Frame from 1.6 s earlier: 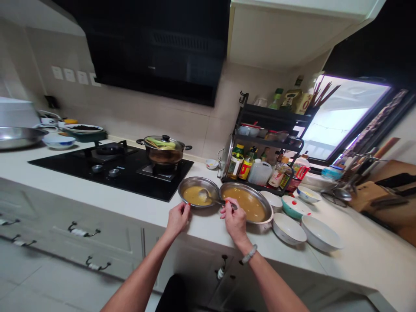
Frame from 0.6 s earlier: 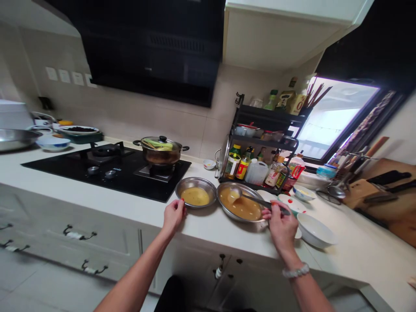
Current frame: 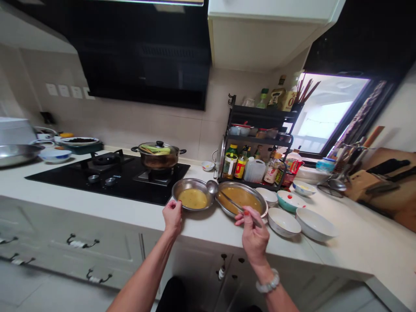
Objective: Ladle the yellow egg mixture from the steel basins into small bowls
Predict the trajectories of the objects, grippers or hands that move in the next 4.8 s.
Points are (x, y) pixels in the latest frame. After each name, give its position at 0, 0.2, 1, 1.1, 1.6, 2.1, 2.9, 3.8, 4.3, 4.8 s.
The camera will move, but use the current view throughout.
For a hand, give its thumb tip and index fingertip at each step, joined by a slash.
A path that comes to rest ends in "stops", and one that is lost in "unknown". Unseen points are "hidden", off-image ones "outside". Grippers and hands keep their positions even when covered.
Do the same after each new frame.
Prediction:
steel ladle with dark handle: (233, 204) (223, 206) (223, 206) (224, 205) (225, 201) (256, 197) (220, 202) (228, 199) (255, 198) (237, 199)
right hand: (247, 213)/(243, 208) (235, 211)/(232, 207) (230, 207)/(228, 206) (232, 205)/(230, 205) (240, 196)/(240, 198) (268, 195)/(268, 196) (230, 207)/(227, 204) (244, 195)/(245, 197) (268, 199)/(269, 198) (251, 210)/(248, 204)

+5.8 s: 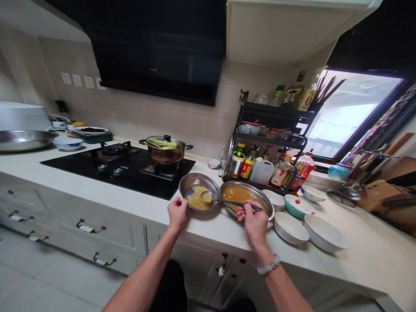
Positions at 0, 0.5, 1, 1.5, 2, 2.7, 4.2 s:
steel ladle with dark handle: (229, 203) (258, 199) (251, 199) (221, 204) (228, 204) (262, 200) (229, 204)
right hand: (246, 200)/(246, 201) (273, 200)/(274, 200) (262, 215)/(258, 208) (235, 204)/(234, 204) (244, 201)/(245, 202) (279, 203)/(279, 201) (246, 201)/(246, 202)

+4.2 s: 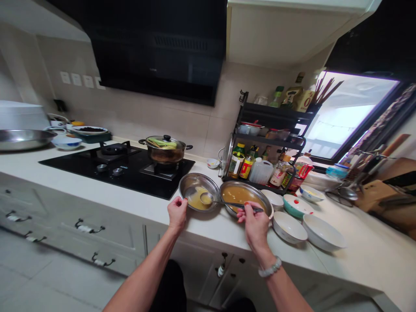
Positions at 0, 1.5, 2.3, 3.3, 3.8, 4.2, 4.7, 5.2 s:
steel ladle with dark handle: (229, 204) (226, 204) (230, 204) (263, 200) (224, 205) (226, 205) (229, 205) (259, 202)
right hand: (245, 201)/(246, 202) (238, 212)/(235, 207) (246, 202)/(247, 203) (273, 216)/(269, 211) (235, 212)/(232, 208) (242, 202)/(242, 204) (247, 202)/(248, 203) (277, 203)/(278, 204)

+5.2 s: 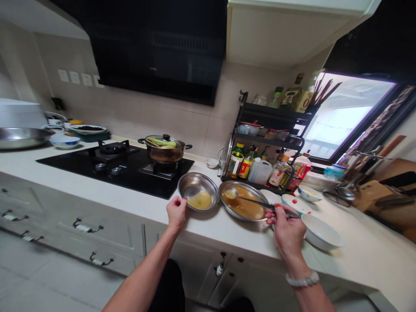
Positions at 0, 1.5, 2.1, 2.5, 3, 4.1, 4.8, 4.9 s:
steel ladle with dark handle: (257, 202) (226, 205) (227, 203) (227, 203) (244, 198) (223, 208) (229, 204) (229, 204)
right hand: (276, 203)/(276, 204) (241, 203)/(242, 204) (241, 203)/(241, 204) (243, 202)/(243, 202) (261, 197)/(262, 199) (233, 210)/(231, 208) (245, 203)/(245, 203) (246, 202)/(246, 203)

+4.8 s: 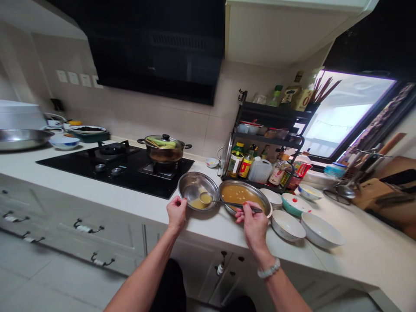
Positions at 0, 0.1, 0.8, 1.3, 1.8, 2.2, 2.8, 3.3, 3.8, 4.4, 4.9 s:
steel ladle with dark handle: (229, 204) (230, 204) (259, 200) (249, 199) (223, 207) (226, 205) (249, 200) (259, 203) (228, 204) (224, 206) (238, 199)
right hand: (245, 202)/(245, 203) (246, 201)/(247, 202) (273, 202)/(273, 201) (263, 211)/(260, 205) (234, 209)/(232, 207) (242, 203)/(242, 204) (267, 198)/(268, 200) (270, 215)/(267, 209) (240, 212)/(237, 207) (241, 203)/(242, 204) (256, 196)/(257, 199)

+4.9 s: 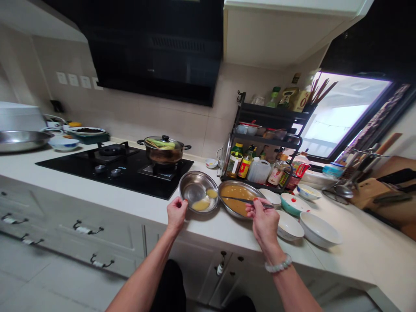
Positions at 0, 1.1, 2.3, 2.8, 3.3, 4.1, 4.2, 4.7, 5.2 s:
steel ladle with dark handle: (237, 198) (228, 204) (231, 203) (254, 199) (253, 201) (218, 207) (219, 206) (231, 199) (258, 197)
right hand: (255, 196)/(256, 199) (239, 213)/(237, 207) (247, 200)/(249, 201) (270, 197)/(271, 199) (261, 213)/(258, 208) (229, 208)/(228, 208) (233, 203)/(234, 205) (247, 195)/(249, 197) (272, 195)/(274, 197)

